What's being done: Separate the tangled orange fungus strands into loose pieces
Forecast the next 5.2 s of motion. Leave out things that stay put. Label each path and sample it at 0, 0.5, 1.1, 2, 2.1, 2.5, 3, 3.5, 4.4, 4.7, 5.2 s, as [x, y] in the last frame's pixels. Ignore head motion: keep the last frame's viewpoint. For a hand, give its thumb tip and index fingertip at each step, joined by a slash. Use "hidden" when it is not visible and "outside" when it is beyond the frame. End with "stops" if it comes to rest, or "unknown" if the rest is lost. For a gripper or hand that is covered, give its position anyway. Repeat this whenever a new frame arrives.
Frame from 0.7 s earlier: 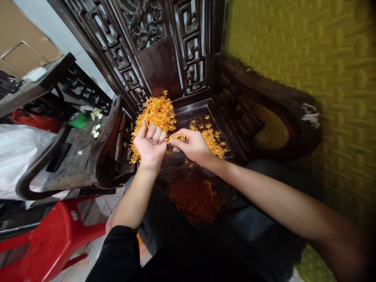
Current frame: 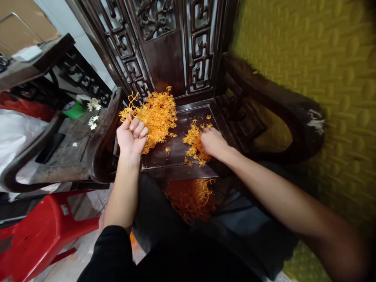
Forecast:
tangled orange fungus strand bunch: [130, 110] [126, 116] [134, 122] [182, 120] [183, 118] [175, 116] [188, 141] [189, 149] [182, 134] stops
left hand: [132, 114]/[132, 113] [133, 116]/[134, 116] [142, 113]/[143, 121] [183, 131]/[182, 131] [178, 125]/[179, 129] [160, 116]/[164, 124] [187, 138]/[177, 150] [186, 144]/[177, 153] [180, 132]/[174, 136] [188, 141]/[179, 144] [188, 142]/[175, 147]
right hand: [202, 142]/[201, 141] [176, 143]/[179, 141] [180, 156]/[187, 154] [184, 130]/[181, 116] [186, 129]/[181, 117] [207, 116]/[196, 106] [191, 130]/[184, 121] [213, 105]/[203, 99] [209, 108]/[201, 112] [183, 136]/[182, 129] [183, 133]/[184, 132]

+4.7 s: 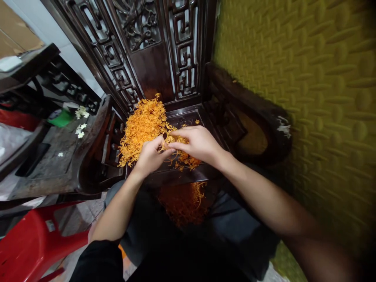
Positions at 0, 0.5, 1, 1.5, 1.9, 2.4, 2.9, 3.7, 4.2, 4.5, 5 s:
tangled orange fungus strand bunch: [169, 143] [168, 143] [157, 134] [167, 132] [167, 134] [159, 135] [146, 140] [170, 131] [170, 136] [155, 138] [159, 140]
left hand: [175, 149]/[166, 152] [175, 149]/[163, 155] [160, 139]/[147, 145] [170, 141]/[158, 147] [166, 142]/[152, 149] [162, 144]/[150, 151] [155, 140]/[142, 149] [170, 148]/[155, 154] [167, 144]/[153, 148] [153, 142]/[142, 145] [159, 149]/[148, 151]
right hand: [169, 144]/[169, 137] [170, 141]/[171, 140] [217, 95]/[220, 101] [169, 136]/[171, 138] [187, 126]/[188, 130] unknown

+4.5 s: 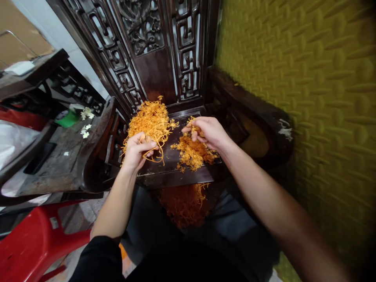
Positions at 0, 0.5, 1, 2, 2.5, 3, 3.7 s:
tangled orange fungus strand bunch: [159, 139] [162, 142] [168, 158] [173, 150] [174, 169] [170, 149] [172, 149]
left hand: [156, 143]/[146, 146] [162, 150]/[151, 152] [166, 161]/[154, 158] [171, 161]/[163, 159] [182, 148]/[179, 155] [164, 139]/[164, 143] [178, 155]/[166, 146]
right hand: [194, 122]/[192, 127] [187, 145]/[193, 142] [197, 105]/[196, 116] [180, 134]/[179, 127] [181, 124]/[177, 129] [191, 150]/[185, 141] [179, 137]/[179, 126]

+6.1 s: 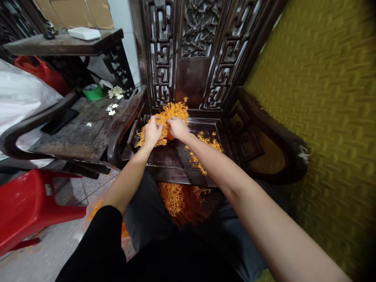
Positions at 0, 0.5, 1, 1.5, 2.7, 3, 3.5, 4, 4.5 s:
tangled orange fungus strand bunch: hidden [163, 135] [159, 133] [175, 49] [193, 145] [196, 147] [191, 151] [199, 135] [206, 164]
left hand: [163, 125]/[161, 119] [158, 135]/[160, 132] [150, 118]/[154, 117] [174, 140]/[164, 125] [195, 144]/[188, 147] [194, 150]/[188, 153] [203, 149]/[197, 123] [194, 140]/[194, 127] [206, 144]/[198, 136]
right hand: [169, 126]/[166, 122] [168, 135]/[166, 134] [163, 132]/[161, 132] [184, 50]/[178, 65] [202, 152]/[197, 142] [197, 156]/[193, 139] [186, 163]/[187, 168] [201, 144]/[204, 121] [216, 136]/[212, 131]

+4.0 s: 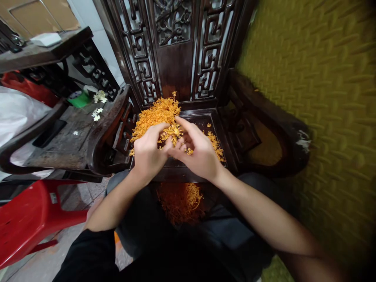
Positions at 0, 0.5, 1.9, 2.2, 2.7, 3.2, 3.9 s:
tangled orange fungus strand bunch: [173, 135] [182, 166] [187, 148] [180, 153] [181, 154] [183, 154] [173, 148]
left hand: [169, 140]/[168, 126] [181, 144]/[174, 135] [181, 134]/[178, 133] [181, 132]/[178, 131] [182, 145]/[175, 143] [183, 141]/[176, 141] [169, 136]/[160, 137]
right hand: [173, 145]/[176, 118] [186, 134]/[187, 128] unknown

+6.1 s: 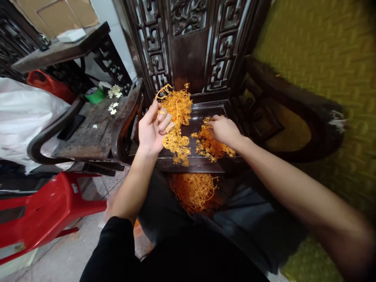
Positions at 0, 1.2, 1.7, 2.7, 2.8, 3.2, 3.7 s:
tangled orange fungus strand bunch: [175, 139] [202, 143] [207, 144] [202, 138] [202, 139] [204, 134] [200, 141]
left hand: [154, 99]/[162, 106] [203, 120]/[194, 112] [208, 117]/[200, 114] [198, 117]/[190, 113] [199, 116]/[191, 115] [219, 136]/[205, 120] [205, 128]/[196, 116]
right hand: [208, 127]/[206, 128] [232, 114]/[223, 112] [209, 126]/[202, 125] [216, 112]/[211, 114] [220, 106]/[205, 118] [206, 121]/[205, 121] [262, 84]/[257, 85]

